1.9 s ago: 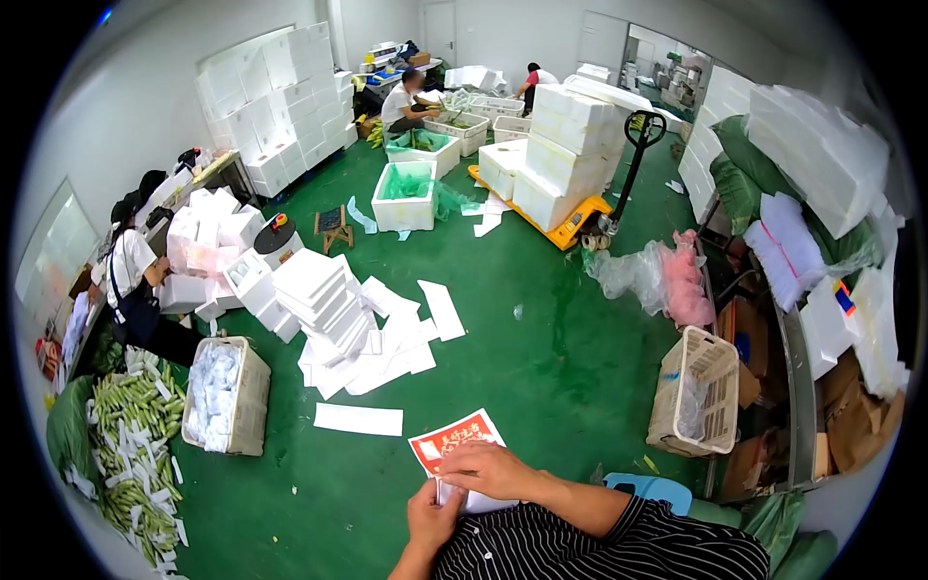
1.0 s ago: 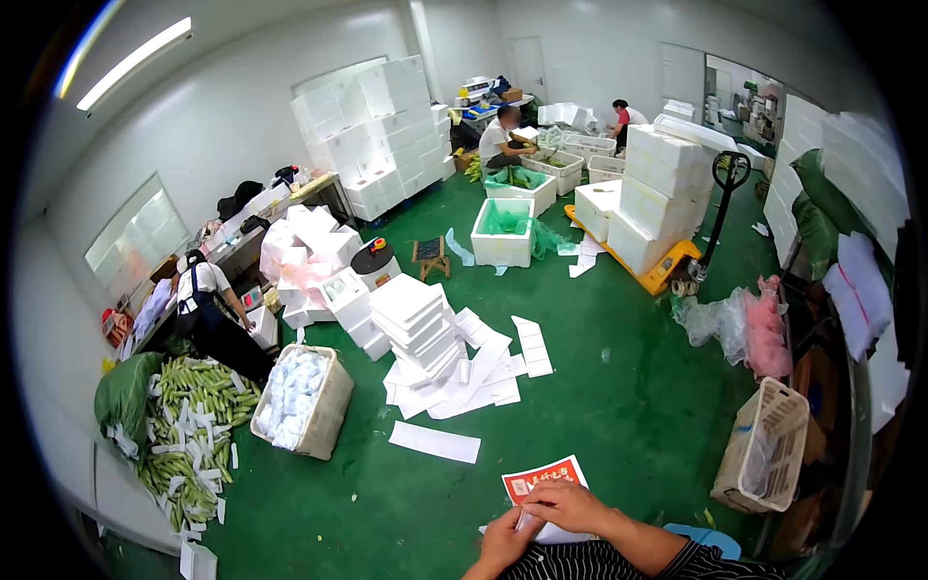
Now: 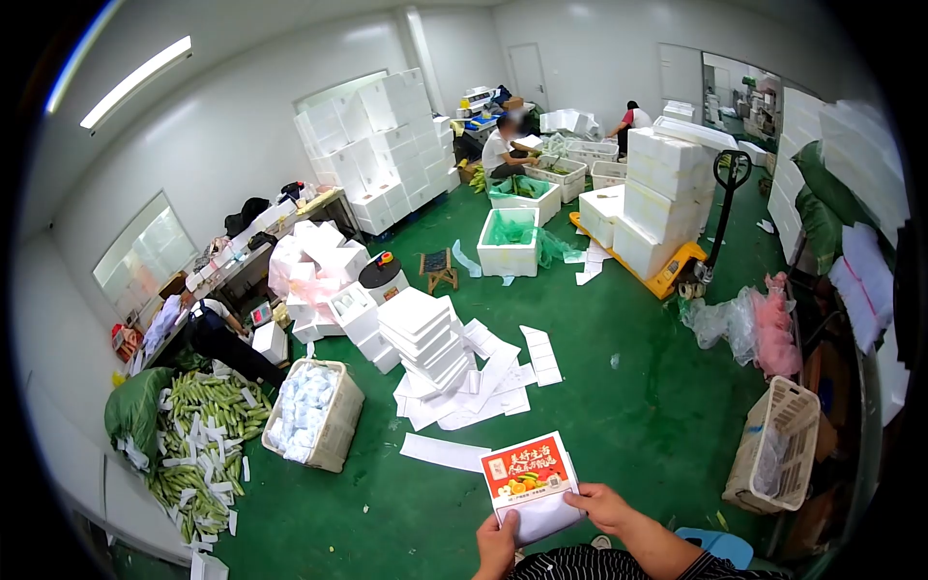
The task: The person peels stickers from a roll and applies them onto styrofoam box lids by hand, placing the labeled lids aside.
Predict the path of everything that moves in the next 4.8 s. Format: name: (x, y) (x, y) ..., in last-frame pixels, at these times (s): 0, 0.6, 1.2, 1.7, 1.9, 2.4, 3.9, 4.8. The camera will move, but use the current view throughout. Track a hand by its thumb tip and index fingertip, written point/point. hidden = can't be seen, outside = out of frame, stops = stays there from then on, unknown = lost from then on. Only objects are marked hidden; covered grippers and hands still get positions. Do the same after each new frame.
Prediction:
folded strip of sticker backing sheets: (532, 490) (536, 501) (553, 507) (554, 510) (554, 510) (554, 510) (552, 506) (519, 505)
red printed sticker: (526, 471) (525, 481) (546, 486) (547, 490) (546, 490) (547, 492) (546, 488) (521, 484)
left hand: (511, 513)/(514, 506) (530, 519)/(525, 511) (547, 526)/(541, 516) (547, 528)/(541, 523) (547, 528)/(540, 520) (548, 528)/(543, 521) (548, 526)/(540, 522) (522, 522)/(514, 521)
right hand: (565, 498)/(557, 495) (572, 487)/(562, 489) (546, 522)/(544, 507) (543, 526)/(546, 517) (542, 525)/(545, 517) (543, 525)/(545, 517) (541, 517)/(537, 509) (514, 513)/(514, 507)

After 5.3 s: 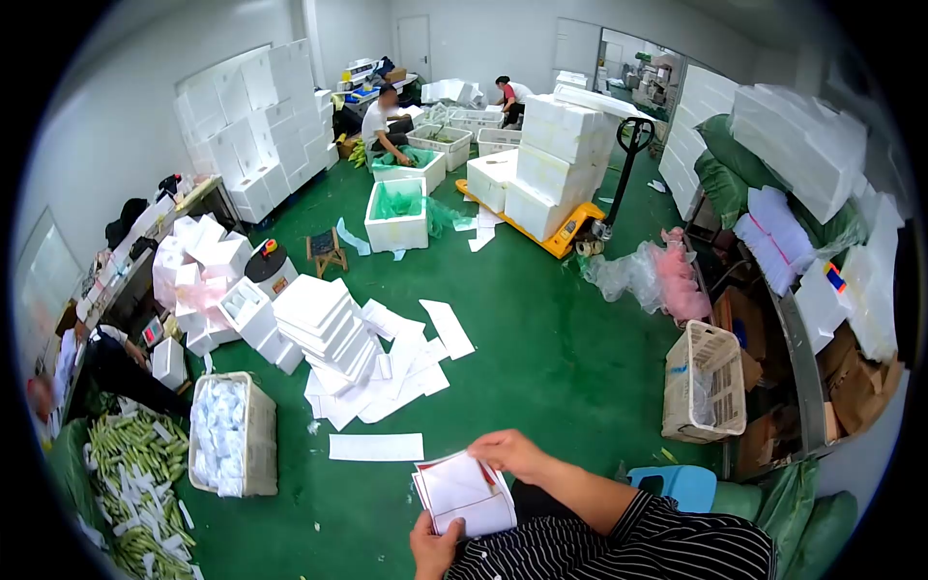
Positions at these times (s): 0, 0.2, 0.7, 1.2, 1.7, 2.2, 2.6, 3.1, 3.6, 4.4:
folded strip of sticker backing sheets: (464, 497) (434, 472) (325, 399) (274, 366) (280, 337) (285, 324) (288, 333) (283, 365) (265, 413) (212, 384)
red printed sticker: (458, 477) (463, 410) (375, 294) (315, 281) (305, 291) (298, 285) (306, 289) (306, 295) (274, 308) (205, 345)
white styrofoam lid: (309, 303) (309, 303) (309, 303) (309, 303) (309, 303) (309, 303) (309, 303) (309, 303) (277, 307) (206, 344)
left hand: (460, 521)/(449, 509) (429, 490)/(417, 478) (332, 415)/(316, 413) (277, 371)/(267, 378) (279, 332)/(273, 343) (283, 316)/(276, 328) (286, 324)/(281, 334) (282, 359)/(279, 370) (266, 410)/(264, 422) (209, 397)/(210, 401)
right hand: (472, 451)/(467, 456) (492, 378)/(487, 382) (399, 283)/(393, 291) (319, 278)/(322, 276) (307, 288)/(310, 285) (295, 290)/(295, 279) (293, 298)/(297, 287) (312, 289)/(325, 271) (285, 305)/(294, 289) (221, 374)/(225, 373)

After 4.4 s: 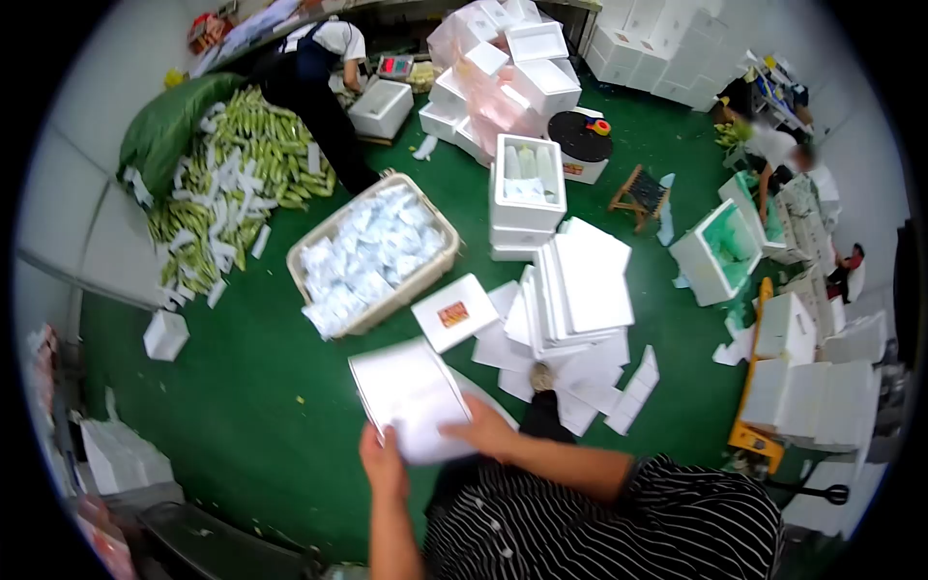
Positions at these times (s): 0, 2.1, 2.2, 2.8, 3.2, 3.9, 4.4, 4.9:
folded strip of sticker backing sheets: (413, 402) (633, 327) (615, 316) (626, 323) (615, 333) (558, 339) (529, 342) (551, 339)
red printed sticker: hidden (637, 286) (625, 279) (632, 311) (620, 316) (699, 320) (733, 321) (612, 265)
red printed sticker: hidden (623, 355) (600, 355) hidden hidden hidden (529, 362) (560, 355)
left hand: (393, 426)/(390, 415) (606, 344)/(571, 305) (589, 337)/(553, 304) (601, 368)/(599, 343) (599, 369)/(597, 354) unknown
right hand: (442, 426)/(445, 398) (658, 343)/(634, 338) (637, 341)/(632, 320) (635, 365)/(641, 342) (630, 359)/(626, 351) unknown

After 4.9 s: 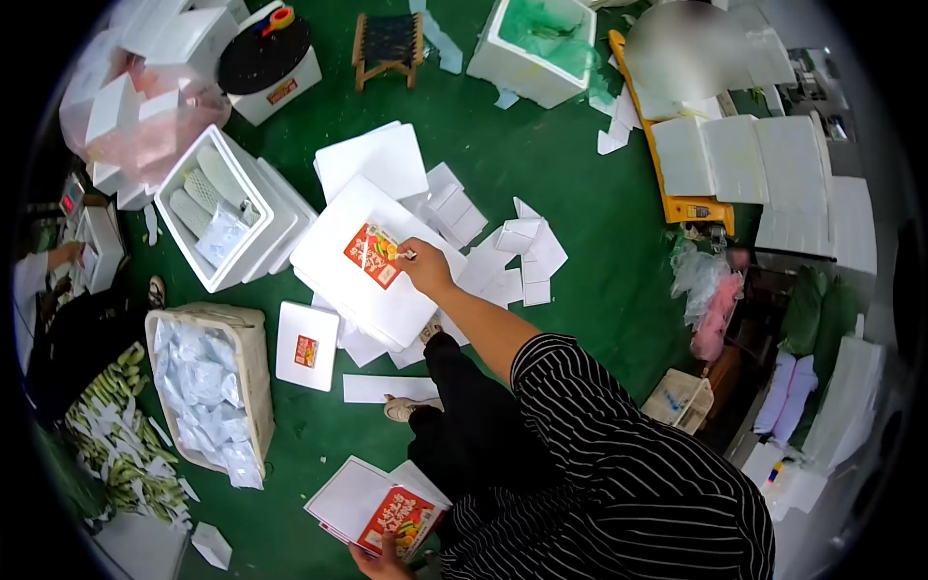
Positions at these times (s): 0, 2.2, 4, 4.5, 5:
folded strip of sticker backing sheets: (377, 510) (348, 507) outside outside outside
red printed sticker: (377, 255) (356, 266) hidden hidden (302, 319)
red printed sticker: (399, 522) (368, 523) (298, 579) outside (346, 578)
white styrofoam lid: (377, 261) (356, 267) hidden hidden (304, 322)
left hand: (387, 534)/(363, 527) (349, 533)/(345, 522) outside outside outside
right hand: (398, 261)/(402, 252) (380, 289)/(403, 265) outside/(353, 564) outside outside

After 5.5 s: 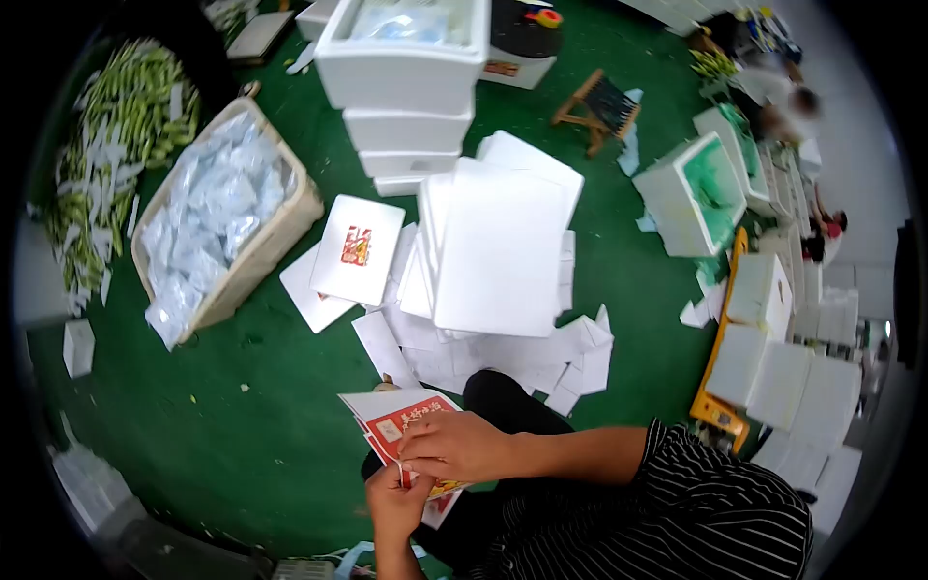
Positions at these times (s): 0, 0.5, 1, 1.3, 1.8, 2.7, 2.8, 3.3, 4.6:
folded strip of sticker backing sheets: (410, 442) (366, 412) (383, 417) (387, 407) (376, 393) (359, 406) (353, 398) (364, 400) (357, 402)
red printed sticker: (410, 434) (395, 371) (498, 249) (492, 243) (489, 231) (346, 281) (346, 281) (346, 281) hidden
red printed sticker: hidden (392, 442) (375, 432) (363, 411) (372, 392) (348, 398) (332, 373) (350, 368) (500, 246)
red printed sticker: hidden (429, 445) (432, 435) (417, 425) (399, 417) (392, 417) (387, 403) hidden (362, 410)
white styrofoam lid: (500, 249) (500, 249) (500, 249) (500, 249) (487, 247) (352, 264) stops
left hand: (429, 471)/(420, 470) (388, 437)/(375, 431) (380, 433)/(365, 429) (367, 413)/(354, 407) (361, 400)/(350, 394) (333, 427)/(324, 416) (366, 435)/(337, 416) (387, 414)/(379, 410) (342, 420)/(334, 412)
right hand: (417, 467)/(411, 459) (413, 343)/(412, 350) (525, 288)/(520, 278) (483, 275)/(470, 242) (537, 213)/(555, 182) (372, 395)/(352, 361) (361, 375)/(354, 350) (391, 417)/(385, 410) (528, 272)/(515, 265)

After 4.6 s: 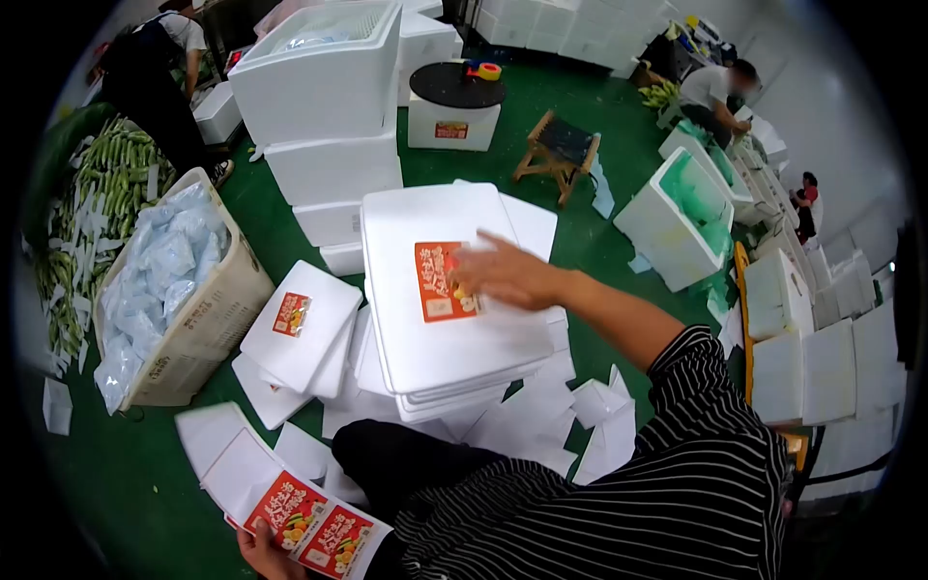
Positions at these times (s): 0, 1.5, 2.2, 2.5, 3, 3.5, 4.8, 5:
folded strip of sticker backing sheets: (278, 500) (261, 498) (235, 491) (250, 497) (272, 505) (280, 490) (301, 485) (298, 488)
red printed sticker: (448, 280) (285, 338) stops
red printed sticker: (286, 510) (237, 488) (224, 488) (236, 489) (244, 493) (254, 483) (453, 277) (472, 274)
white styrofoam lid: hidden (440, 271) (440, 271) (440, 271) (440, 271) (440, 271) (440, 271) (469, 272)
left hand: (256, 519)/(249, 508) (243, 526)/(242, 517) (268, 513)/(256, 505) (281, 513)/(281, 515) (290, 518)/(293, 520) (297, 520)/(292, 514) (283, 511)/(273, 499) (284, 515)/(275, 504)
right hand: (482, 294)/(465, 291) (262, 483)/(261, 459) (263, 524)/(239, 518) (269, 519)/(259, 513) (270, 527)/(267, 516) (276, 525)/(270, 514) (443, 239)/(449, 199) (479, 232)/(519, 203)

